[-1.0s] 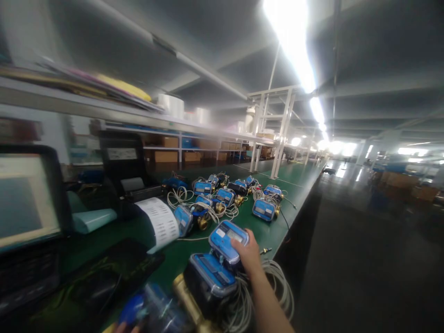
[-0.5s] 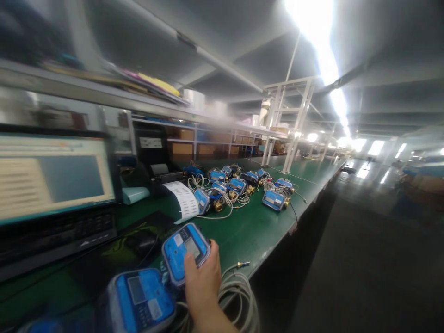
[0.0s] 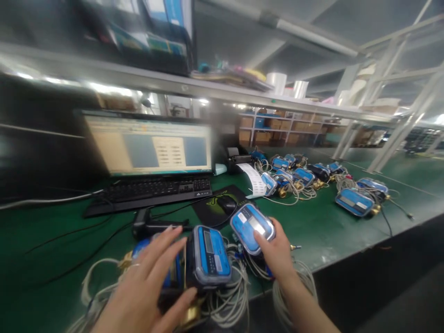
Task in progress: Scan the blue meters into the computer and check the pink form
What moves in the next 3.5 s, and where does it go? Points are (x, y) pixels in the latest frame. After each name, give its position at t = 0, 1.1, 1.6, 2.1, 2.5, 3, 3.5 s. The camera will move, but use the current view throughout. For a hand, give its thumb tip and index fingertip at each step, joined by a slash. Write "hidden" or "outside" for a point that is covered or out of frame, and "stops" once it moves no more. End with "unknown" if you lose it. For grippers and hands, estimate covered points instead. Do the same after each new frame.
blue meter with brass fitting and cable: (251, 228) (174, 255) (163, 247) (163, 247) (163, 247) (167, 246) (236, 260)
blue meter with brass fitting and cable: (210, 255) (94, 278) (83, 268) stops
blue meter with brass fitting and cable: (160, 262) hidden hidden hidden hidden outside outside
left hand: (186, 284)/(187, 242) (56, 319)/(76, 276) unknown
right hand: (259, 231)/(267, 219) (163, 258)/(180, 238) (207, 252)/(206, 242) (284, 234)/(284, 234) (240, 244)/(242, 236) (158, 256)/(165, 256) (215, 232)/(204, 240)

